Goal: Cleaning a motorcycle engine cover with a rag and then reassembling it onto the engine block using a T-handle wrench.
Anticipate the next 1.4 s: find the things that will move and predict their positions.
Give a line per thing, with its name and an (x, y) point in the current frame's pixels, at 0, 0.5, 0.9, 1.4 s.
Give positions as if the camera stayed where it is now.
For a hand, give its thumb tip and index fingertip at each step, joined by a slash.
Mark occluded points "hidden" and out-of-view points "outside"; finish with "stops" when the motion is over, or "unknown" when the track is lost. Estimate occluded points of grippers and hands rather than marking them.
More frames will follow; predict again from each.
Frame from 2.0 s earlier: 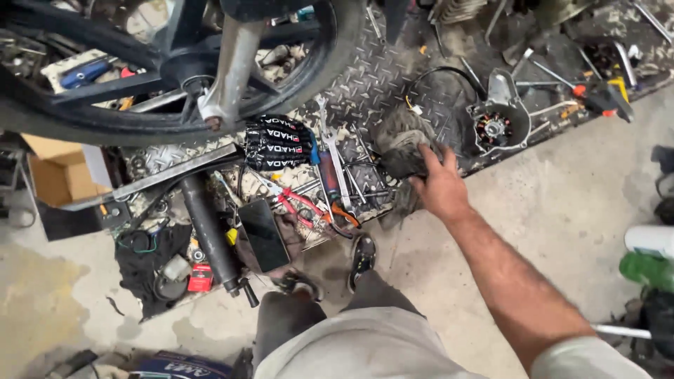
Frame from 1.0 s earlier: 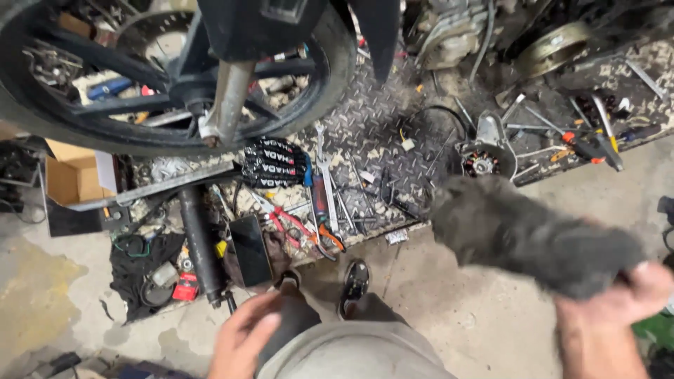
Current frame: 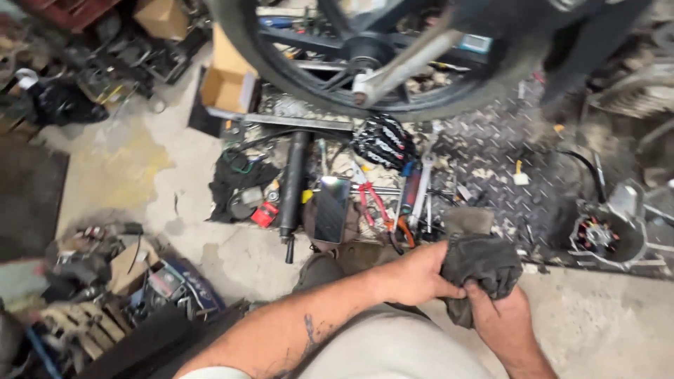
dirty grey rag: (479, 265) (474, 284) (512, 255) (492, 235)
left hand: (468, 292)/(482, 248) (382, 265)/(382, 252) (308, 254)/(308, 267) (322, 195)/(325, 199)
right hand: (473, 285)/(473, 272) (469, 296)/(482, 266) (495, 259)/(520, 236) (467, 258)/(477, 242)

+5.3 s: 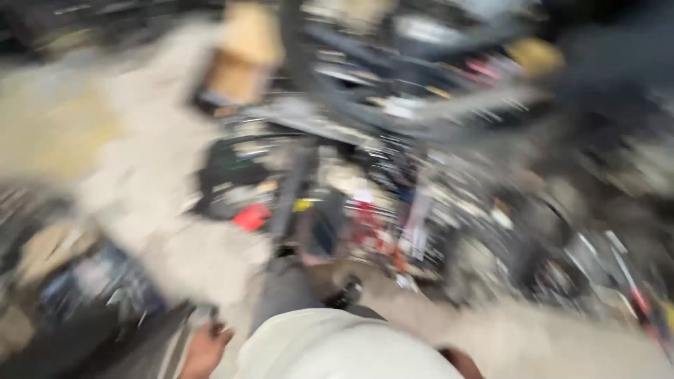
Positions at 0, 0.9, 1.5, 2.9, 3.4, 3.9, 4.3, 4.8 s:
dirty grey rag: (471, 272) (449, 329) (445, 352) (483, 345) (457, 323) (445, 281) stops
left hand: (233, 333)/(223, 327) (431, 315)/(431, 292) (505, 370)/(514, 337) (251, 269)/(245, 276) (218, 289)/(212, 280) (229, 244)/(229, 236) (214, 248)/(209, 243) (250, 208)/(225, 203)
right hand: (434, 359)/(435, 357) (487, 344)/(493, 330) (483, 374)/(495, 335) (513, 341)/(521, 326) (483, 319)/(486, 302) (456, 293)/(468, 271) (453, 283)/(467, 275) (455, 285)/(467, 274)

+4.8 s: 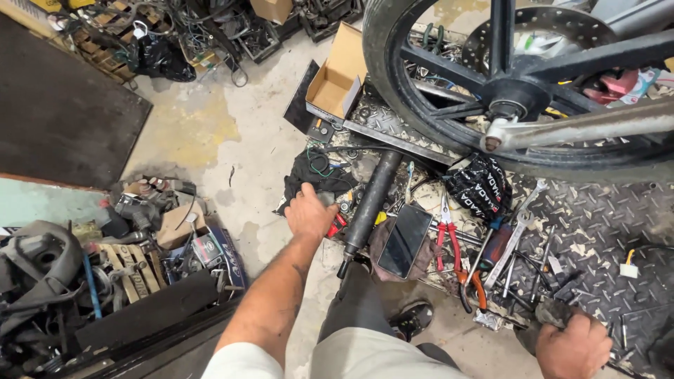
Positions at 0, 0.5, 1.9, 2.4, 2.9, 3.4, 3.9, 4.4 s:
small translucent grey plastic container: (325, 198) (324, 181) (363, 166) stops
round dark metal cover: hidden hidden (308, 202) (302, 200) (291, 200) (313, 206) stops
left hand: (335, 206)/(314, 198) (323, 191)/(320, 192) (325, 217)/(301, 187) (310, 218)/(294, 185) (298, 214)/(285, 183) (303, 202)/(306, 180) (322, 225)/(302, 226) (312, 226)/(307, 220)
right hand: (556, 328)/(576, 319) (553, 326)/(573, 326) (555, 313)/(571, 312) (555, 318)/(573, 314) (555, 321)/(573, 314) stops

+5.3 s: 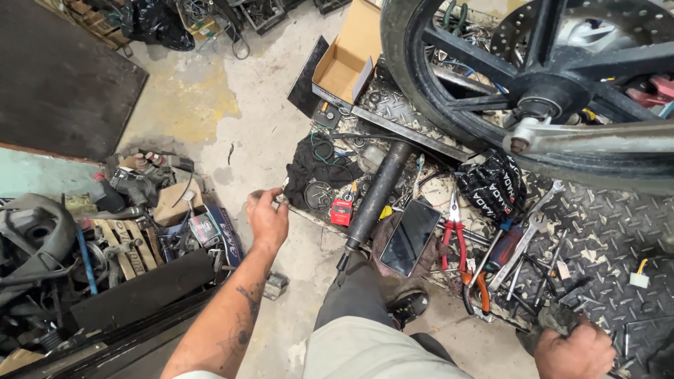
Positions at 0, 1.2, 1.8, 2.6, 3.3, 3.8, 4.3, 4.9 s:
dirty grey rag: (550, 324) (553, 324) outside outside outside outside (559, 306) (560, 303)
left hand: (289, 201)/(285, 192) (311, 230)/(302, 216) outside/(504, 345) outside (447, 335)/(444, 331) (270, 284)/(277, 291) (309, 283)/(303, 283) (286, 311)/(274, 299)
right hand: (560, 330)/(583, 322) (562, 333)/(582, 325) outside outside outside outside (551, 332)/(575, 318) (480, 212)/(517, 183)

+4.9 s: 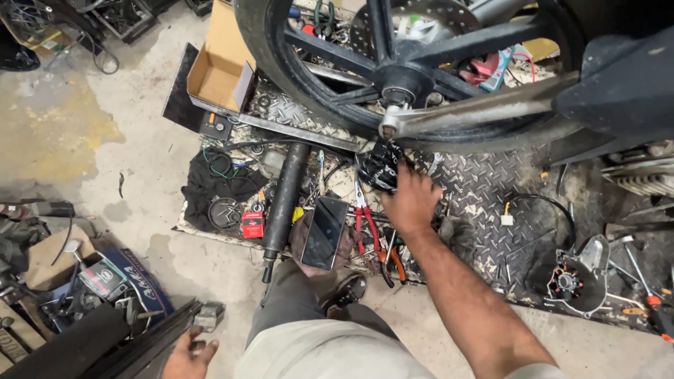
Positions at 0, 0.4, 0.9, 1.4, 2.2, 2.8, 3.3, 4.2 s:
dirty grey rag: (459, 240) (459, 240) (459, 240) (459, 240) (459, 240) (459, 240) (459, 240) (441, 342)
black and blue printed plastic bag: (381, 165) (406, 244) (190, 147) (231, 71) (225, 79) (219, 84) stops
left hand: (216, 343)/(202, 334) (290, 310)/(275, 269) (194, 182)/(156, 157) (214, 81)/(210, 64) (199, 90)/(207, 60) (214, 343)/(208, 353) (242, 315)/(225, 332) (485, 341)/(471, 343)
right hand: (377, 195)/(402, 163) (410, 276)/(412, 262) (392, 294)/(392, 260) (413, 304)/(411, 296) (403, 334)/(406, 315) (437, 364)/(438, 354) (465, 301)/(485, 282) outside/(483, 356)

